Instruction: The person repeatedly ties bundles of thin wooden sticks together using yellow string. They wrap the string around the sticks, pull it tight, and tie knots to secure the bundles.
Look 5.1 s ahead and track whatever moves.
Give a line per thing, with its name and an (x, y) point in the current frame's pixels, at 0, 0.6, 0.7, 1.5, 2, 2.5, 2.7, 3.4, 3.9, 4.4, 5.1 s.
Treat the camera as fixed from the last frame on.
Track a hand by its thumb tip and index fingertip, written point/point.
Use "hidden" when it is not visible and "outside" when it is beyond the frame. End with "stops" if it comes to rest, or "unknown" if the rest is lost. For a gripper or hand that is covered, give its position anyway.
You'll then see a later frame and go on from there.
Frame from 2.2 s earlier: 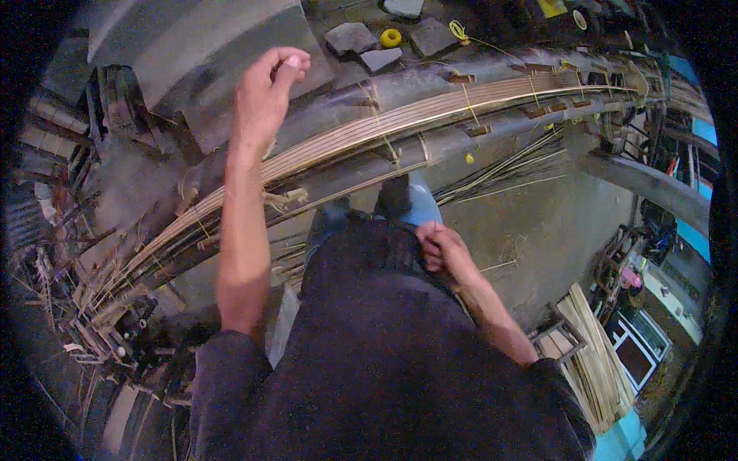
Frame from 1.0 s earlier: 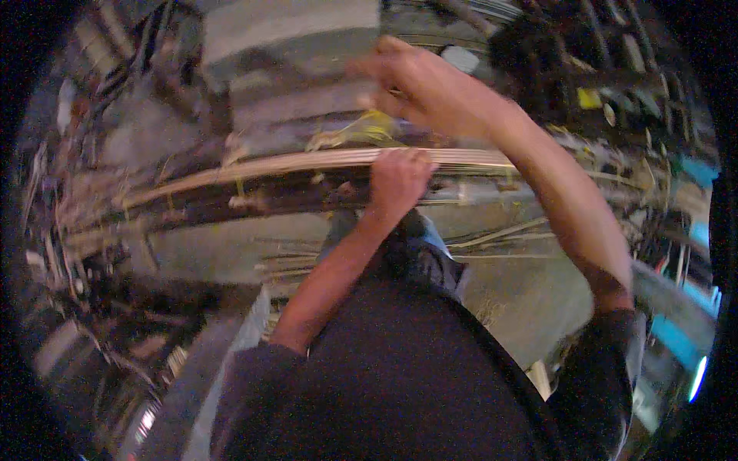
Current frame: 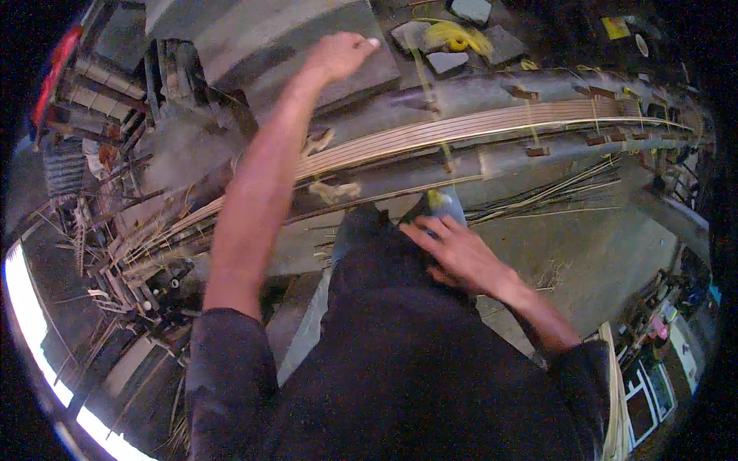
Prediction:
yellow string hank: (455, 37) (493, 87) (493, 87) (493, 87) (383, 31) (259, 129) (259, 129) hidden hidden hidden hidden
yellow string hank: (436, 199) (397, 199) (397, 199) (397, 199) hidden hidden hidden hidden hidden hidden hidden
yellow string hank: hidden (232, 176) (261, 136) (327, 82) (312, 91) (279, 137) (267, 155) (219, 249) (296, 328) (287, 225) hidden
yellow string hank: hidden hidden hidden (330, 249) (305, 237) (283, 226) (283, 226) (283, 226) (283, 226) (252, 125) hidden
left hand: (374, 44)/(364, 52) (327, 168)/(319, 164) (335, 166)/(328, 161) (319, 75)/(310, 85) (353, 30)/(342, 31) (212, 182)/(221, 168) (208, 200)/(217, 185) (261, 196)/(258, 185) (257, 191)/(256, 187) (235, 101)/(251, 103) (209, 210)/(207, 205)
right hand: (414, 253)/(401, 223) (243, 143)/(243, 126) (281, 89)/(298, 75) (344, 240)/(343, 229) (454, 248)/(452, 241) (291, 229)/(297, 217) (281, 161)/(287, 152) (166, 237)/(175, 230) (240, 232)/(250, 229) (276, 265)/(262, 247) (146, 204)/(154, 197)

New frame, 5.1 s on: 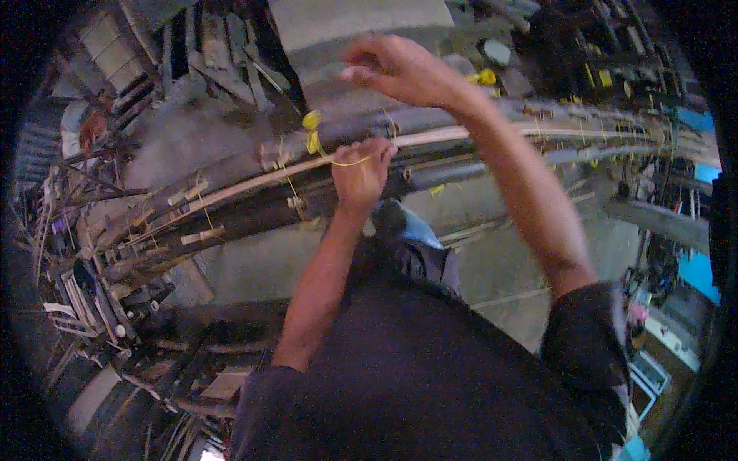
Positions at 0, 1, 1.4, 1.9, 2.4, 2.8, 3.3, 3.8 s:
yellow string hank: (311, 129) (307, 149) (233, 301) (332, 258) (314, 224) (290, 241) (267, 133) (294, 142)
left hand: (394, 150)/(386, 146) (377, 67)/(355, 68) (367, 224)/(366, 216) (305, 249)/(314, 241) (218, 171)/(214, 165) (286, 183)/(278, 153) (304, 169)/(303, 163) (285, 113)/(287, 135)
right hand: (346, 93)/(351, 94) (450, 129)/(445, 120) (387, 230)/(387, 226) (416, 274)/(412, 265) (340, 242)/(340, 232) (312, 233)/(317, 225) (280, 101)/(291, 107) (293, 268)/(301, 264)

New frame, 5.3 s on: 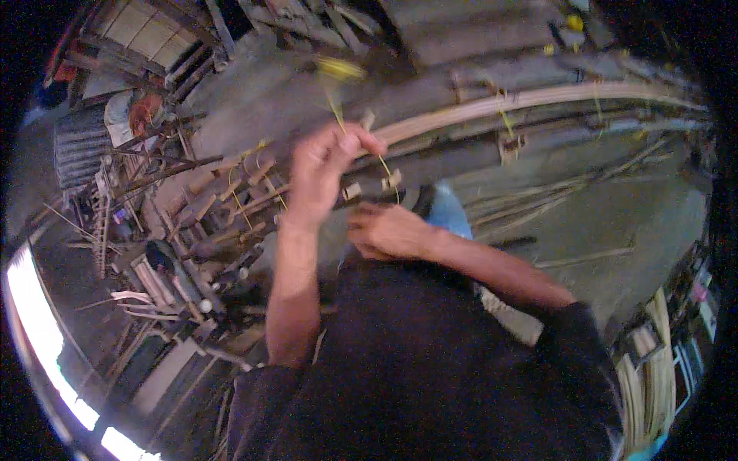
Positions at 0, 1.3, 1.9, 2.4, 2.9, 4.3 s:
yellow string hank: hidden hidden (247, 144) (273, 94) hidden hidden
yellow string hank: hidden hidden hidden hidden (269, 258) (240, 257)
left hand: (356, 126)/(368, 135) (248, 198)/(258, 185) (289, 182)/(286, 182) (263, 100)/(266, 105) (236, 191)/(239, 182) (208, 238)/(214, 231)
right hand: (376, 240)/(370, 234) (313, 243)/(317, 239) (236, 142)/(252, 141) (319, 257)/(324, 251) (287, 243)/(292, 231) (285, 189)/(284, 179)

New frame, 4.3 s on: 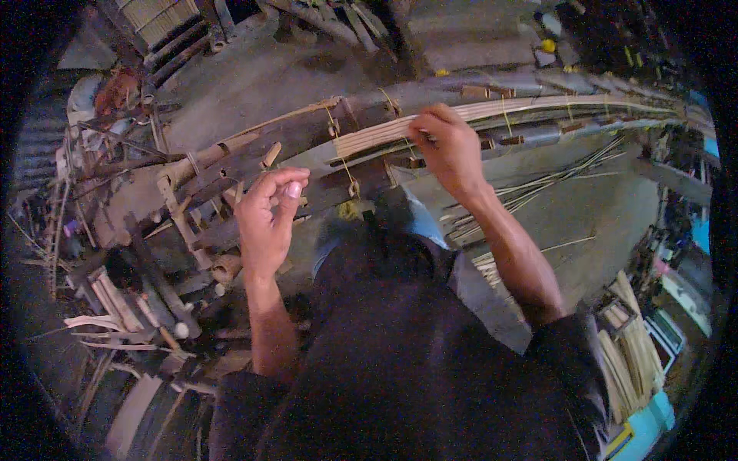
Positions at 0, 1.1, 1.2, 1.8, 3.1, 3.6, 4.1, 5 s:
yellow string hank: (348, 210) hidden hidden hidden (332, 72) hidden hidden hidden
left hand: (295, 181)/(300, 174) (265, 183)/(273, 176) (269, 182)/(277, 175) (318, 170)/(317, 155) (304, 63)/(304, 70) (331, 52)/(320, 48) (594, 140)/(594, 131) (601, 136)/(609, 120)
right hand: (412, 134)/(412, 123) (404, 131)/(408, 138) (411, 127)/(415, 140) (380, 231)/(384, 213) (331, 255)/(320, 245) (483, 265)/(509, 233) (474, 212)/(471, 212) (491, 225)/(489, 227)

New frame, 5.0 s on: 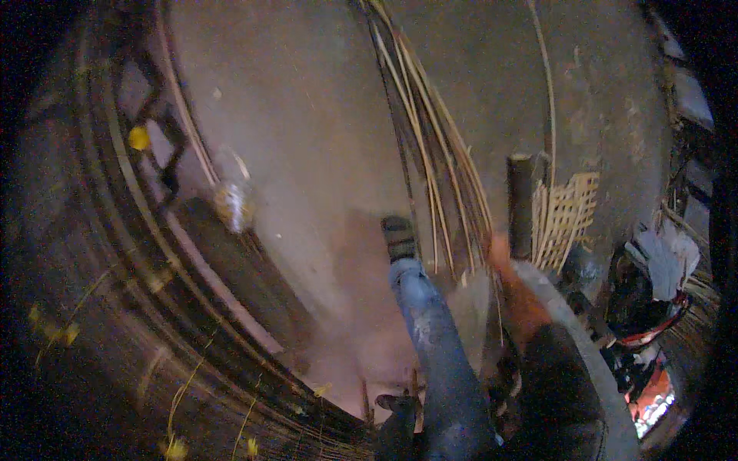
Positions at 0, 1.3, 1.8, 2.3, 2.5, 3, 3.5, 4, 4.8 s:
thin bamboo stick: (444, 127) outside outside outside outside outside outside hidden hidden
right hand: (486, 237)/(489, 232) outside outside (482, 352)/(490, 345) (505, 349)/(512, 345) (281, 157)/(290, 133) (530, 149)/(539, 167) unknown

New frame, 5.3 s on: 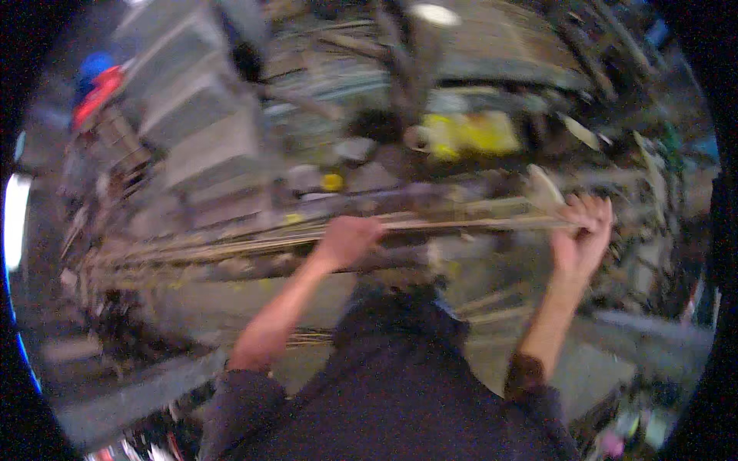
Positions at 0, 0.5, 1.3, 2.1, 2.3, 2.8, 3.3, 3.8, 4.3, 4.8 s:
thin bamboo stick: (317, 234) (321, 232) (331, 224) (278, 237) (274, 239) (349, 221) (364, 230) (369, 231) (385, 225) (385, 225)
yellow string hank: hidden hidden hidden hidden hidden (467, 269) (461, 266) (436, 153) (455, 151) (486, 138)
left hand: (382, 230)/(377, 234) (386, 217)/(374, 227) (389, 217)/(380, 219) (440, 303)/(445, 257) (457, 322)/(462, 252) (411, 220)/(408, 215) (435, 230)/(435, 223) (457, 228)/(452, 225) (462, 180)/(462, 191) (466, 160)/(453, 153)
right hand: (613, 204)/(603, 224) (522, 185)/(499, 185) (567, 156)/(544, 177) (610, 199)/(600, 192) (632, 211)/(618, 203) (522, 286)/(516, 279) (438, 278)/(437, 269) (427, 161)/(434, 160) (410, 288)/(414, 290) (498, 325)/(504, 311)

